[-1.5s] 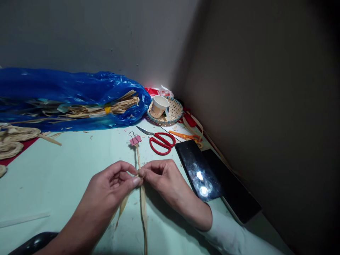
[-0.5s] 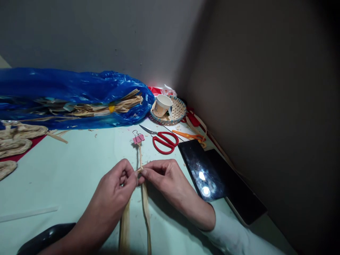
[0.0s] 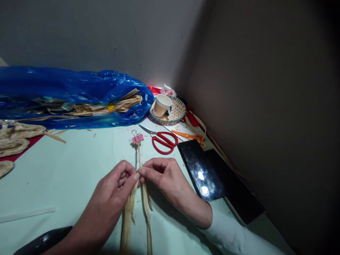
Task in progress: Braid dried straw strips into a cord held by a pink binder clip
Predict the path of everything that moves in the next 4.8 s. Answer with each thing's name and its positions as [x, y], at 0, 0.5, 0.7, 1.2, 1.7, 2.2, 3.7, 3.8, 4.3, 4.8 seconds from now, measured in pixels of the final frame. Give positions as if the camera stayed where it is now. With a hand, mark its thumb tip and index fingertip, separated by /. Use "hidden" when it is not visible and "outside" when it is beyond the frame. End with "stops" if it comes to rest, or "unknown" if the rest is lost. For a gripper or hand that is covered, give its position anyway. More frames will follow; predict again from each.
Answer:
left hand: [142, 172]/[134, 183] [138, 180]/[138, 192] [138, 188]/[145, 191] [149, 170]/[144, 172] [148, 169]/[139, 179] [144, 172]/[134, 181] [148, 179]/[136, 186] [147, 179]/[137, 185] [142, 176]/[136, 187] [135, 196]/[137, 207]
right hand: [139, 170]/[137, 180] [140, 173]/[140, 188] [139, 172]/[137, 184] [138, 168]/[139, 180] [142, 174]/[143, 170] [144, 178]/[149, 189] [140, 177]/[140, 189] [142, 176]/[141, 190] [138, 173]/[143, 191] [137, 174]/[135, 194]

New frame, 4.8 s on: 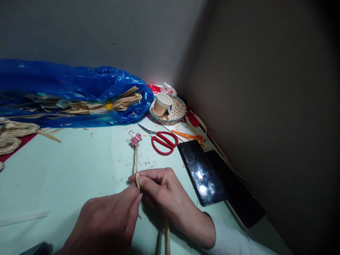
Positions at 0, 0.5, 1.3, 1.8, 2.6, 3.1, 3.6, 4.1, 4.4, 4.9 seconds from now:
braided straw cord: [137, 174] [138, 173] [136, 176] [136, 178] [133, 180] [133, 181] [136, 177] [138, 175] stops
left hand: [134, 199]/[136, 211] [139, 174]/[138, 176] [144, 178]/[134, 188] [144, 182]/[131, 200] [141, 181]/[128, 199] [144, 178]/[131, 200] unknown
right hand: [136, 177]/[133, 198] [136, 176]/[143, 197] [138, 184]/[135, 183] [137, 188]/[138, 216] [134, 208]/[150, 224] [141, 188]/[137, 198] [136, 178]/[141, 196] [136, 178]/[133, 206] [133, 180]/[124, 192] [135, 179]/[136, 199]

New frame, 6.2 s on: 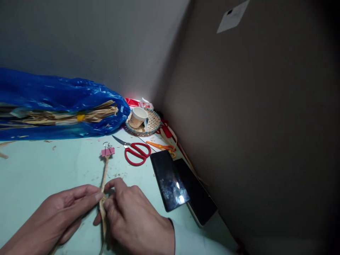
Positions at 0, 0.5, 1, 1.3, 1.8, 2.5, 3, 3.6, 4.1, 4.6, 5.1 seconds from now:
single dried straw strip: hidden hidden hidden [180, 158] [113, 208] [110, 219] [110, 226] [111, 226] [110, 227] [112, 203] [96, 244]
right hand: [105, 205]/[102, 196] [170, 156]/[169, 158] unknown

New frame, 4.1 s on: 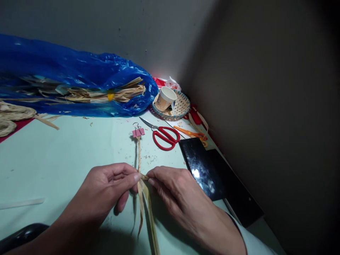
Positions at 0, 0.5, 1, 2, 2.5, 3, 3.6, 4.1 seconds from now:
single dried straw strip: [149, 207] [147, 183] [138, 220] [138, 221] hidden hidden hidden hidden
left hand: [145, 173]/[140, 188] [144, 174]/[141, 188] [146, 176]/[141, 183] [142, 180]/[134, 190] [130, 194]/[140, 188] unknown
right hand: [152, 182]/[152, 197] [146, 202]/[135, 204] [143, 180]/[142, 176] [137, 175]/[139, 192] [139, 174]/[135, 189] [141, 174]/[140, 187] [142, 178]/[142, 179] [152, 181]/[151, 196]

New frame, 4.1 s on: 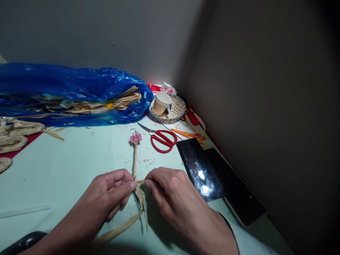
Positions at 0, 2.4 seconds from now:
left hand: [143, 182]/[131, 196] [129, 216]/[141, 215]
right hand: [148, 183]/[148, 198] [131, 187]/[128, 203]

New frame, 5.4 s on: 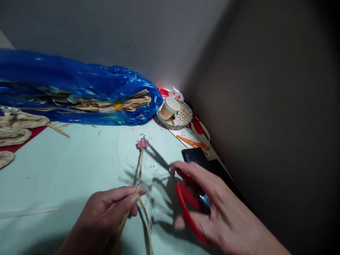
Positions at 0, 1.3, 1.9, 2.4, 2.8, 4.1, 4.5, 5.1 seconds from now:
braided straw cord: hidden [139, 186] [140, 188] [139, 187] [138, 185] hidden [131, 164] [133, 157]
pink binder clip: [143, 143] [143, 143] [143, 143] [143, 143] [143, 143] [142, 139] [146, 118] [168, 96]
red-handled scissors: [183, 193] [165, 203] [177, 195] [176, 153] [162, 143] [168, 139] stops
right hand: [174, 208]/[172, 170] [168, 212]/[163, 202] [179, 195]/[174, 184] [174, 161]/[176, 155] [165, 143]/[166, 147] [139, 135]/[143, 140] [144, 112]/[145, 118] [162, 95]/[165, 96]

